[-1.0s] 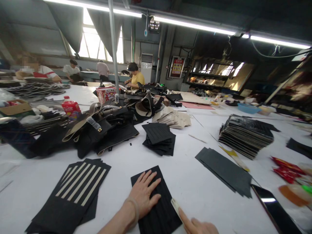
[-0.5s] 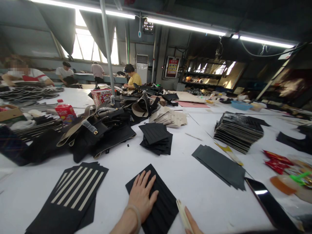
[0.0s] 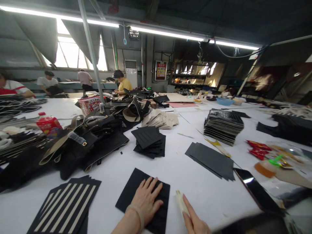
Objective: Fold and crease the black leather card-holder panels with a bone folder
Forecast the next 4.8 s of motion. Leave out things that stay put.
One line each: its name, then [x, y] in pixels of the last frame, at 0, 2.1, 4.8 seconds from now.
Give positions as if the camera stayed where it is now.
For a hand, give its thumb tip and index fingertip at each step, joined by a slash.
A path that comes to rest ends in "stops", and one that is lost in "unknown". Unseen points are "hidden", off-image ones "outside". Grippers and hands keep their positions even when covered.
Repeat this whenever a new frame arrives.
black ribbed leather panel: [143, 199] [139, 205] [144, 210]
left hand: [164, 204]/[163, 186] [156, 196]/[154, 181] [152, 203]/[150, 184]

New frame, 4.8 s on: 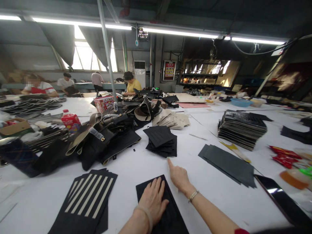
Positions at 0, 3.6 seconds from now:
black ribbed leather panel: [160, 207] [147, 208]
left hand: [167, 200]/[164, 183] [155, 217]/[151, 186]
right hand: [175, 170]/[170, 160] [172, 205]/[158, 189]

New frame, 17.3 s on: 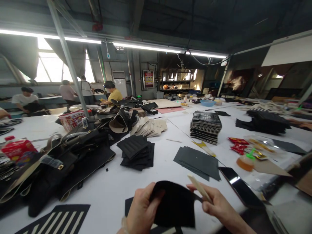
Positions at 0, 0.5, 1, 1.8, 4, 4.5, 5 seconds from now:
white bone folder: [200, 189] [188, 197] [179, 204] [168, 194] [166, 194] [169, 199] outside
plain dark panel: [175, 204] [164, 219] [155, 233] [153, 217] [152, 212] [152, 220] [151, 220]

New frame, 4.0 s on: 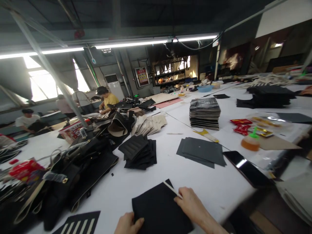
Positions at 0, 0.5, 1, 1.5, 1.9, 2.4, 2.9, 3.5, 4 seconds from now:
white bone folder: [172, 189] [175, 194] outside outside outside outside [159, 226] [158, 220] [156, 209]
plain dark panel: [160, 210] [160, 218] [159, 218] [157, 218] [158, 219] [157, 219] [157, 220] [157, 223] [156, 220]
left hand: [145, 220]/[138, 231] outside/[140, 225] outside unknown
right hand: [179, 198]/[181, 202] [183, 200]/[182, 203] outside outside/[167, 233] outside/[168, 232] outside/[164, 221] [172, 225]/[163, 213] [169, 216]/[160, 207] [165, 206]/[156, 199]

